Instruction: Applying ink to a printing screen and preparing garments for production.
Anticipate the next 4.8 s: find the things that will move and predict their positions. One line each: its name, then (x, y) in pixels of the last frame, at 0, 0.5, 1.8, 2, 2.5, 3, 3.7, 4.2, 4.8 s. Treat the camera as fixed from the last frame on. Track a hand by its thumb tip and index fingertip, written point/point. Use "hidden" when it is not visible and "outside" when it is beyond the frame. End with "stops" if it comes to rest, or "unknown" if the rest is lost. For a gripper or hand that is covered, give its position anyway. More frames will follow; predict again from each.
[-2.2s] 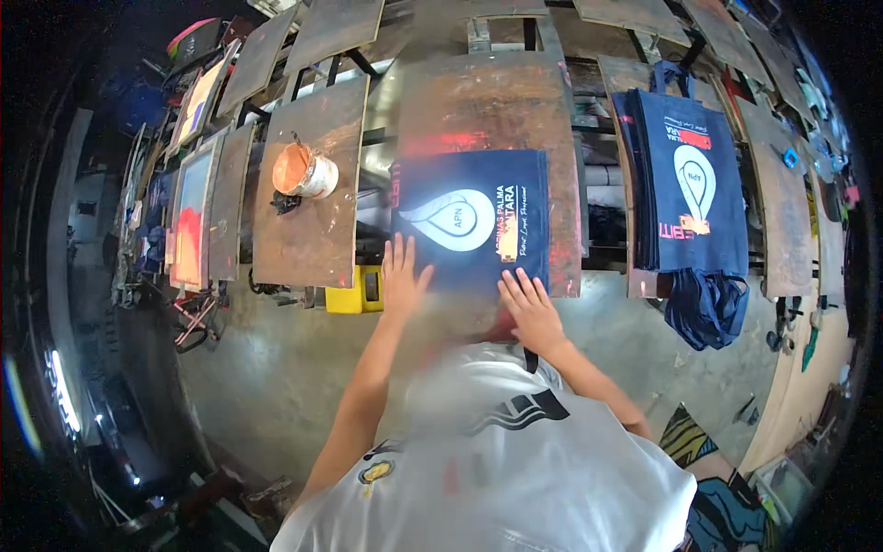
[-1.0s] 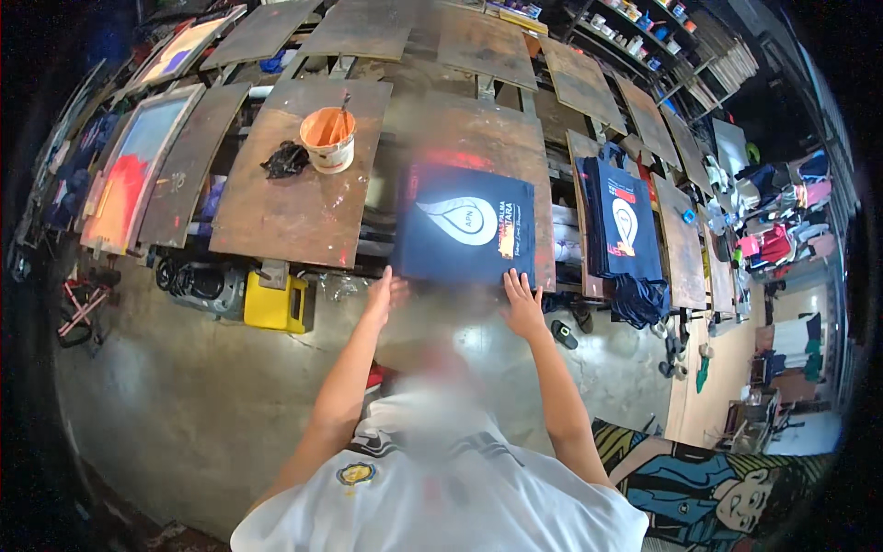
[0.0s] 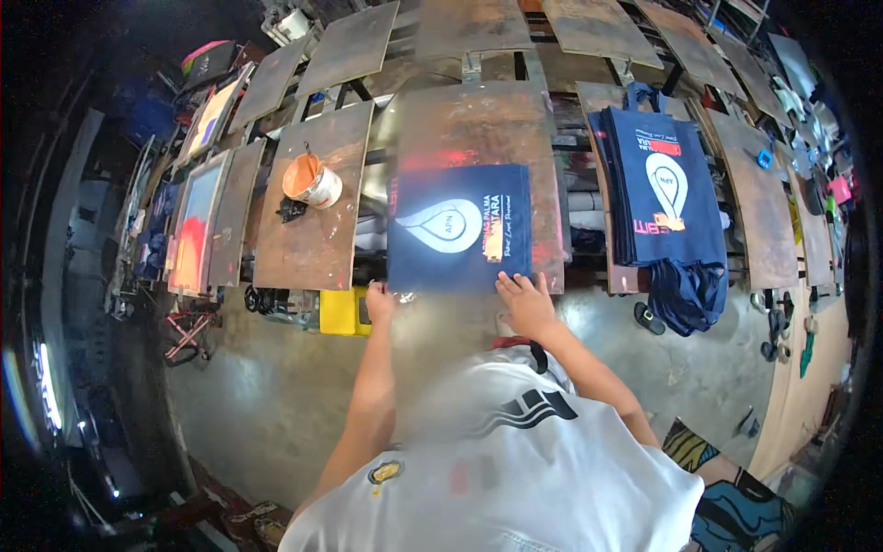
navy printed tote bag: (459, 228) (464, 224) (460, 227) (456, 229) (451, 208) stops
left hand: (388, 283)/(383, 287) (430, 272)/(413, 253) (380, 298)/(382, 296) (385, 293)/(393, 291) (371, 306)/(380, 303) (278, 364)/(282, 357) (214, 376)/(217, 372) (200, 346)/(203, 341) (181, 309)/(184, 306)
right hand: (504, 318)/(501, 281) (507, 303)/(500, 280) (506, 298)/(506, 287) (499, 293)/(505, 284) (422, 301)/(422, 277) (287, 352)/(283, 338) (209, 333)/(208, 327) (207, 289)/(205, 276) (214, 274)/(224, 255)

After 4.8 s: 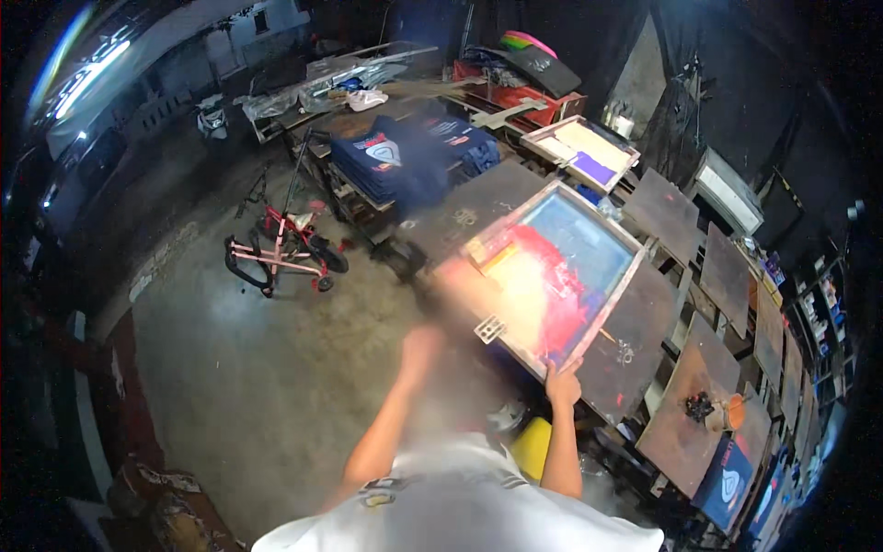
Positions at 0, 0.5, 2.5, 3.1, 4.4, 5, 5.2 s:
wooden printing screen with red and orange ink: (541, 276) (525, 268) (585, 299) (645, 445) (705, 526) (722, 506) (728, 488)
left hand: (433, 333)/(436, 333) (424, 296)/(427, 294) (473, 258)/(474, 274) (563, 356)/(545, 372) (676, 475)/(655, 479) (692, 496)/(676, 510) (692, 483)/(679, 493)
right hand: (550, 363)/(585, 360) (545, 357)/(571, 362) (558, 408)/(558, 409) (553, 548)/(559, 547) outside outside outside

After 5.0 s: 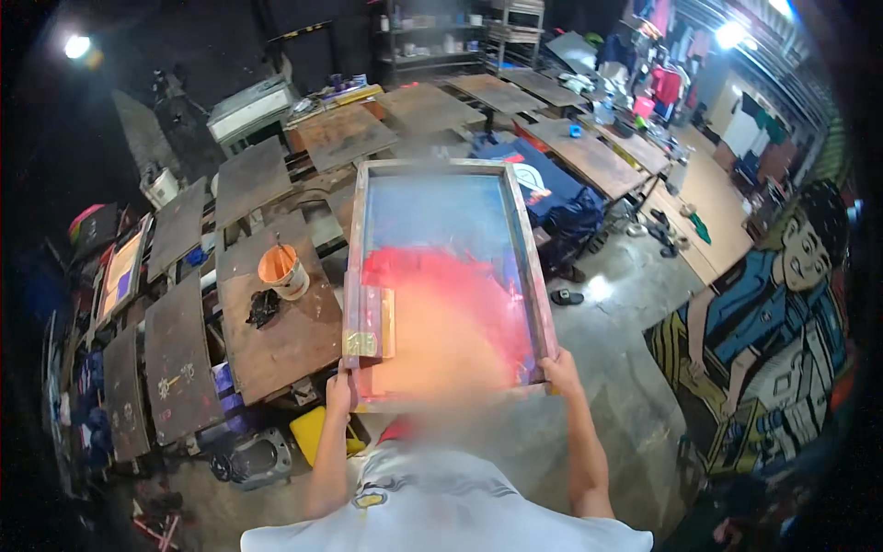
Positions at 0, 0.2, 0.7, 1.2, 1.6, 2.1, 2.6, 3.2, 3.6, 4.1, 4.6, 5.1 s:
wooden printing screen with red and orange ink: (444, 280) (428, 262) (412, 238) (407, 228) (407, 227) (408, 235) (407, 239) (409, 242) stops
left hand: (340, 359)/(350, 384) (334, 348)/(349, 360) (335, 312)/(350, 327) (347, 307)/(360, 318) (351, 303)/(360, 317) (356, 306)/(372, 322) (360, 318)/(369, 332) (356, 320)/(362, 334) (356, 330)/(359, 344) (355, 328)/(359, 343) (357, 323)/(363, 343) (359, 323)/(367, 343)
right hand: (543, 361)/(543, 352) (529, 325)/(529, 318) (507, 268)/(513, 270) (500, 242)/(506, 246) (498, 240)/(506, 245) (501, 250)/(505, 251) (499, 254)/(500, 253) (499, 252)/(496, 247) (494, 255)/(495, 251) (494, 254)/(496, 250) stops

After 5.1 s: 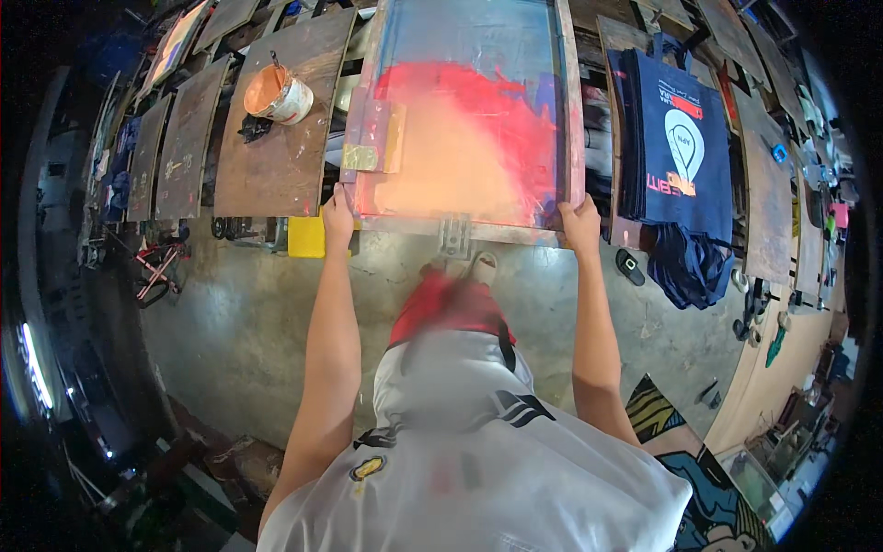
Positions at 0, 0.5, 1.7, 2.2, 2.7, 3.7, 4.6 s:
wooden printing screen with red and orange ink: (464, 110) (466, 112) (463, 104) (463, 98) (446, 81) stops
white tub of orange ink: (277, 95) (277, 95) (277, 95) (277, 95) (277, 95) (291, 92) (295, 93)
ink stirring stick: (275, 63) (275, 63) (275, 63) (275, 63) (275, 63) (288, 79) hidden
left hand: (338, 182)/(347, 201) (338, 181)/(346, 199) (343, 180)/(357, 198) (361, 190)/(371, 194) (299, 178)/(305, 176) (266, 89)/(284, 86) (274, 112)/(275, 106)
right hand: (562, 204)/(575, 202) (563, 203)/(575, 204) (562, 198)/(574, 196) (547, 143)/(565, 129) (326, 78)/(331, 58) (285, 80)/(290, 74) (288, 113)/(293, 110)

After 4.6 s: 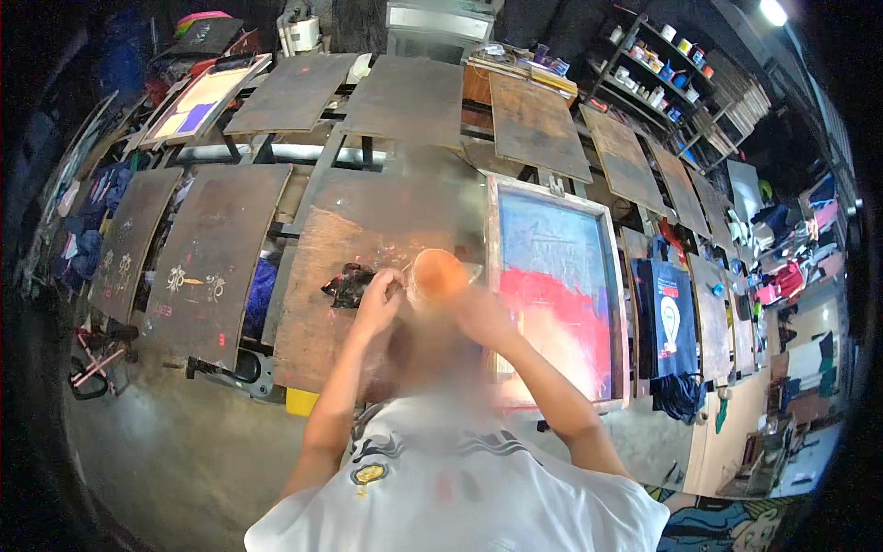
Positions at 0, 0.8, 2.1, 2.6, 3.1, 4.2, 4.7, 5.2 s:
white tub of orange ink: (437, 280) (426, 305) (449, 305) (433, 309) (425, 311) stops
ink stirring stick: hidden (465, 300) (476, 302) (474, 305) (458, 309) (449, 303) (435, 304) (430, 314)
left hand: (398, 289)/(401, 282) (381, 310)/(384, 300) (439, 332)/(424, 277) (423, 329)/(408, 284) (410, 331)/(404, 283) (409, 320)/(409, 280) (406, 320)/(404, 279) (402, 323)/(402, 279)
right hand: (452, 309)/(453, 306) (494, 295)/(492, 291) (483, 313)/(478, 310) (493, 310)/(490, 306) (463, 314)/(463, 309) (452, 312)/(452, 305) (445, 315)/(444, 309) (444, 326)/(435, 318)

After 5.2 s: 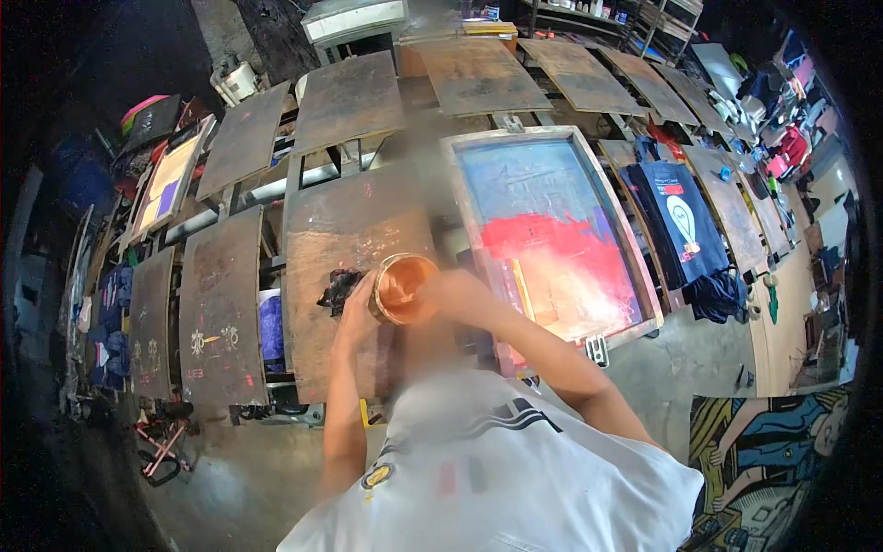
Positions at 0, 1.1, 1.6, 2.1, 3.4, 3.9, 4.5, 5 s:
white tub of orange ink: (406, 290) (407, 292) (406, 293) (415, 293) (417, 308) (407, 307) (399, 307) (418, 310)
ink stirring stick: (413, 293) (413, 282) (415, 300) (434, 283) hidden (433, 305) (444, 283) hidden
left hand: (396, 310)/(380, 269) (392, 312)/(380, 271) (396, 311)/(385, 268) (401, 315)/(389, 269) (416, 329)/(393, 311) (424, 322)/(376, 318) (417, 327)/(371, 325) (425, 331)/(394, 319)
right hand: (431, 300)/(422, 295) (430, 289)/(421, 285) (439, 302)/(430, 298) (450, 290)/(440, 281) (458, 321)/(453, 322) (474, 299)/(465, 302) (494, 276)/(481, 276) (459, 303)/(456, 297)

